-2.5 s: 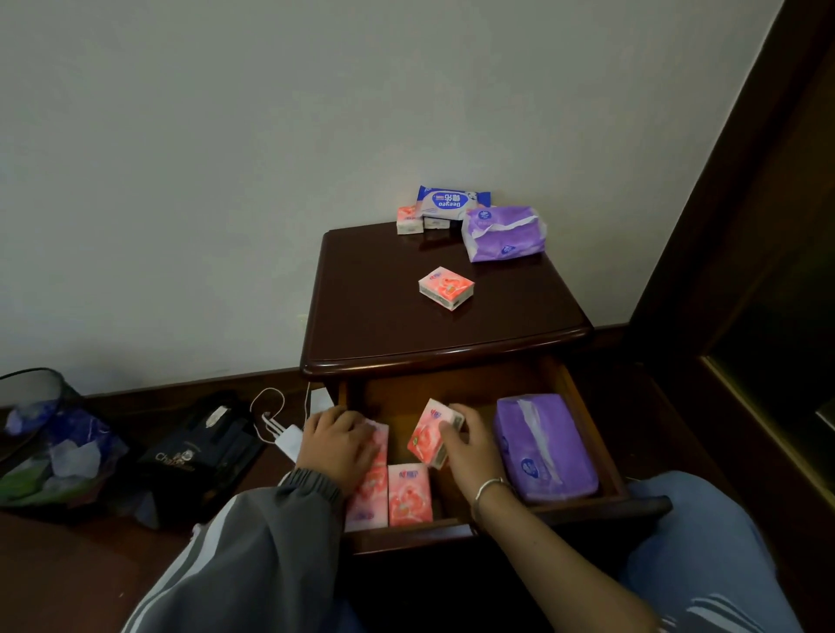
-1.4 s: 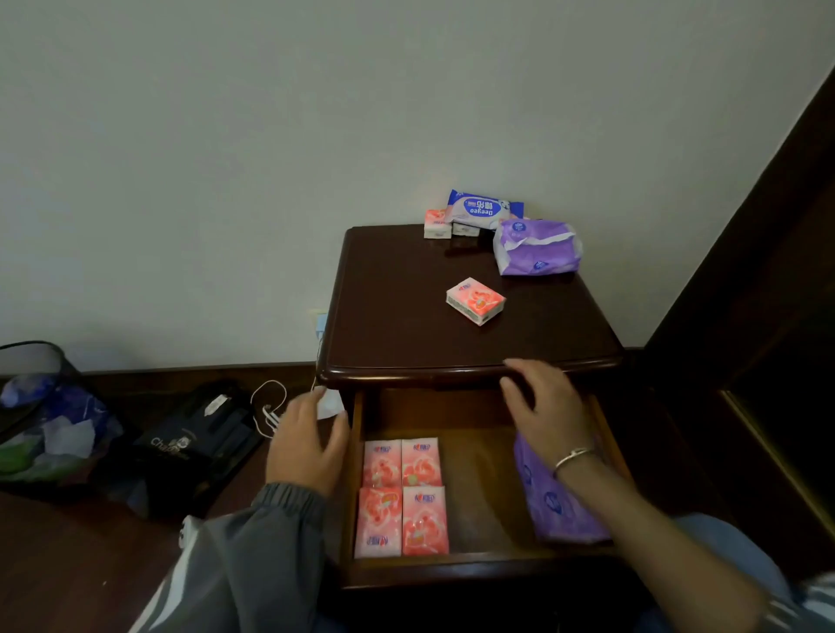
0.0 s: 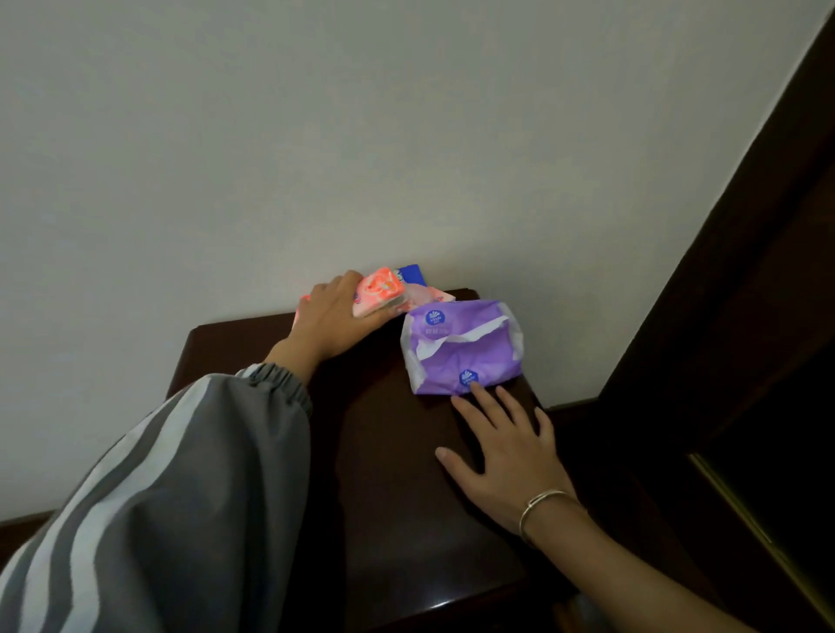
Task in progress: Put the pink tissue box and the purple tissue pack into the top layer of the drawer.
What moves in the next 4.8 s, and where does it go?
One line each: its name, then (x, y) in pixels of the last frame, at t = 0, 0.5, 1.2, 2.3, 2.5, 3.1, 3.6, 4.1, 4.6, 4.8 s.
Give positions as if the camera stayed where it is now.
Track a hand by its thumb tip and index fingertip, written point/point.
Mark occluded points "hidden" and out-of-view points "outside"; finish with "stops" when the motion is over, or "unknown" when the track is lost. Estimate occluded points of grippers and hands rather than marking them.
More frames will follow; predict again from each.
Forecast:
pink pocket tissue pack: (378, 291) (284, 435) (192, 431) outside outside outside outside outside outside outside
pink pocket tissue pack: (305, 311) (178, 448) hidden outside outside outside outside outside outside outside
pink pocket tissue pack: (361, 313) (361, 313) (354, 308) outside outside outside outside outside outside outside
blue and pink wet wipes pack: (415, 287) (326, 418) (289, 452) stops
left hand: (401, 307)/(363, 294) (307, 458)/(274, 429) (222, 435)/(169, 426) (116, 629)/(18, 630) outside outside outside outside outside outside
right hand: (442, 448)/(455, 393) (442, 447)/(452, 401) (344, 300)/(357, 293) outside outside outside outside outside outside outside

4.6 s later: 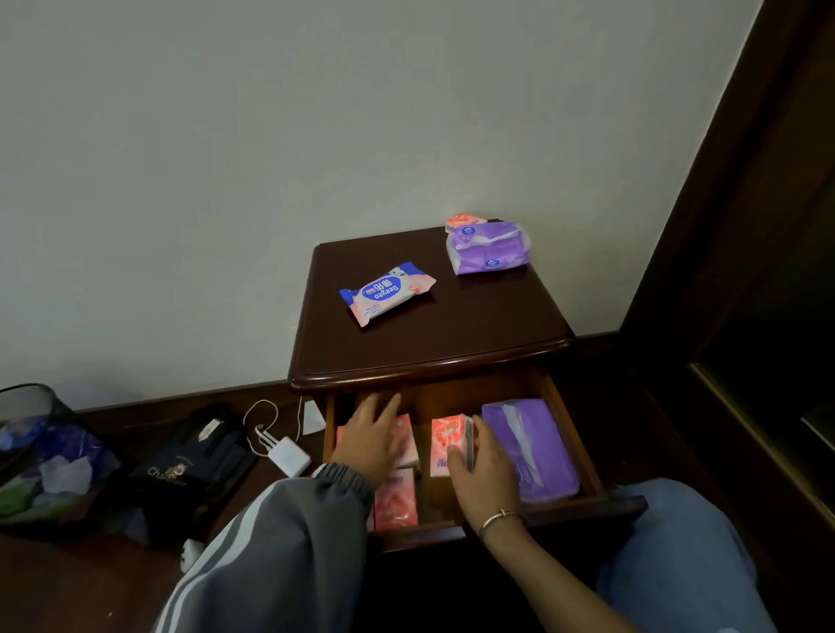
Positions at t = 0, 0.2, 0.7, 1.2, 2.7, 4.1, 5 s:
pink pocket tissue pack: (450, 445) (451, 444) (460, 437) (444, 464) (442, 464) (434, 489) (437, 495)
left hand: (405, 425)/(395, 388) (421, 453)/(418, 421) (417, 461)/(418, 451) (401, 456)/(403, 417) (391, 446)/(396, 415) (415, 457)/(414, 449) (407, 280)/(412, 263)
right hand: (452, 440)/(473, 409) (452, 439)/(471, 408) (459, 434)/(486, 405) (447, 458)/(461, 436) (443, 458)/(456, 439) (452, 485)/(449, 476) (495, 285)/(516, 264)

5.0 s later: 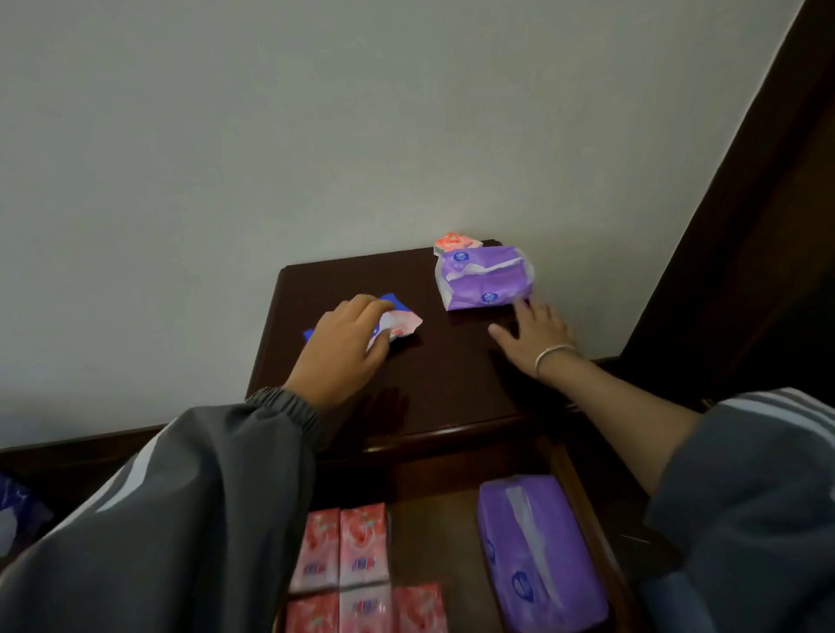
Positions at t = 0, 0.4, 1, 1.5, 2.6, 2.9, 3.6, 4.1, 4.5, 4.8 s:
pink pocket tissue pack: (457, 244) (457, 244) (457, 244) (457, 244) (450, 270) (471, 318) (526, 580) (425, 526) (407, 549) (408, 546)
purple tissue pack: (484, 277) (486, 272) (339, 270) (331, 274) (324, 287) (314, 307) (293, 421) (185, 490) (186, 505) (197, 496)
blue and pink wet wipes pack: (378, 324) (378, 324) (378, 324) (356, 335) (316, 356) (315, 374) (267, 520) (168, 598) (184, 603) (195, 594)
left hand: (385, 328)/(391, 305) (469, 302)/(476, 279) (343, 294)/(331, 278) (389, 309)/(382, 279) (344, 337)/(313, 316) (345, 356)/(311, 344) (297, 482)/(269, 453) (198, 554)/(158, 528) (208, 557)/(169, 532) (224, 548)/(183, 518)
right hand: (493, 327)/(518, 300) (485, 335)/(508, 307) (486, 332)/(509, 305) (487, 332)/(510, 305) (448, 292)/(463, 264) (479, 333)/(485, 312) (525, 586)/(536, 552) (403, 533)/(439, 499) (417, 543)/(412, 528) (405, 554)/(435, 505)

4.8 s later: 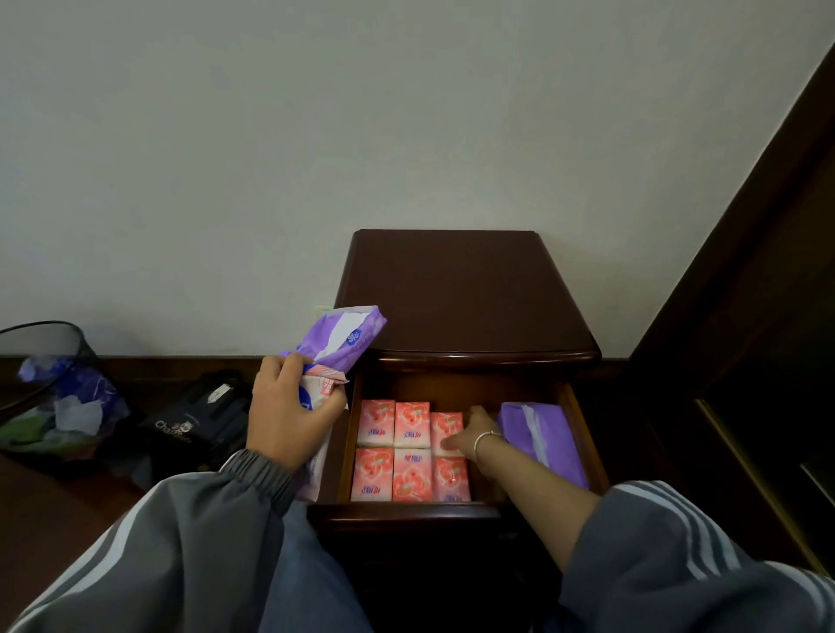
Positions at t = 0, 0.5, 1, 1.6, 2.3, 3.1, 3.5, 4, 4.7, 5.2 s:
pink pocket tissue pack: (412, 424) (412, 424) (412, 424) (412, 424) (412, 424) (412, 424) (412, 424) (412, 424) (431, 419) (406, 416)
pink pocket tissue pack: (446, 433) (448, 469) stops
purple tissue pack: (339, 339) (329, 335) (421, 365) (531, 450) (538, 434) stops
blue and pink wet wipes pack: (314, 415) (311, 415) (385, 442) (378, 473) (384, 473) (456, 450) (501, 440) (460, 405) (464, 406) (447, 405)
left hand: (337, 389)/(313, 365) (331, 385)/(307, 361) (409, 430)/(396, 396) (403, 414)/(388, 400) (405, 418)/(390, 397) (451, 391)/(412, 388) (393, 441)/(380, 404) (385, 450)/(381, 425) (427, 402)/(411, 396) (396, 390)/(388, 385)
right hand: (441, 444)/(464, 419) (444, 478)/(457, 442) (474, 361)/(448, 384) (548, 434)/(543, 431) (560, 420)/(567, 408) (458, 463)/(454, 464) (517, 443)/(510, 445) (477, 410)/(477, 409) (488, 422)/(483, 418) (471, 425)/(476, 410)

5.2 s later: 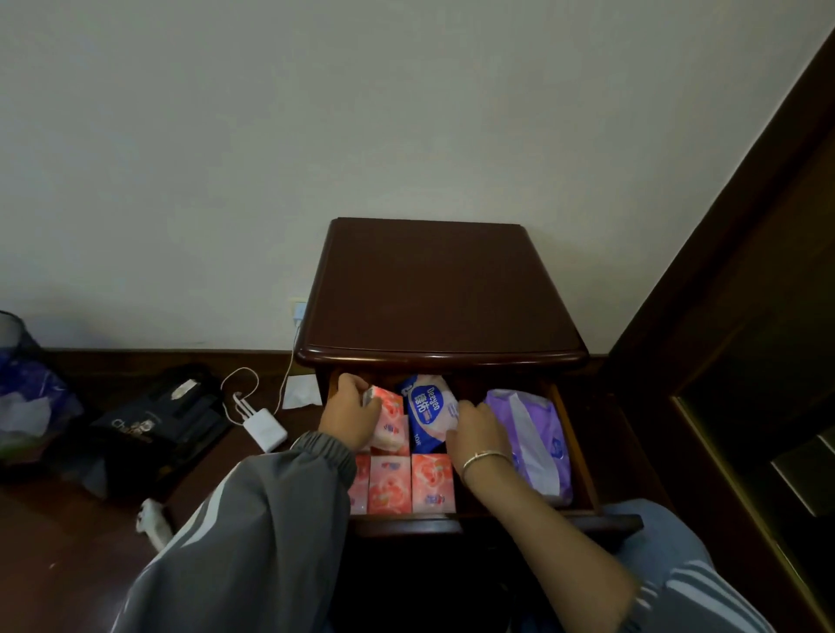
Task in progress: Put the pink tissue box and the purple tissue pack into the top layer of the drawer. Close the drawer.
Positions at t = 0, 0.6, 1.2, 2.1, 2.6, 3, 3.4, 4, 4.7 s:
pink pocket tissue pack: (386, 419) (403, 430) (402, 425) (395, 426) (395, 426) (395, 426) (395, 426) hidden hidden
blue and pink wet wipes pack: (432, 412) (439, 408) (458, 419) (458, 419) (458, 419) (458, 419) (458, 419) hidden hidden
dark wooden drawer: (451, 453) (451, 453) (451, 453) (452, 457) (450, 452) (450, 450) (449, 407) (443, 373) (444, 378)
left hand: (375, 392)/(367, 386) (403, 421)/(416, 392) (401, 430)/(408, 409) (358, 549)/(355, 436) (353, 544)/(342, 419) (351, 538)/(334, 413) (358, 458)/(329, 363) (367, 374)/(339, 325) (363, 505)/(413, 540)
right hand: (456, 428)/(460, 412) (437, 441)/(438, 429) (440, 464)/(433, 459) (532, 551)/(537, 433) (559, 537)/(536, 447) (557, 531)/(531, 441) (540, 448)/(574, 355) (513, 380)/(540, 324) (541, 509)/(504, 541)

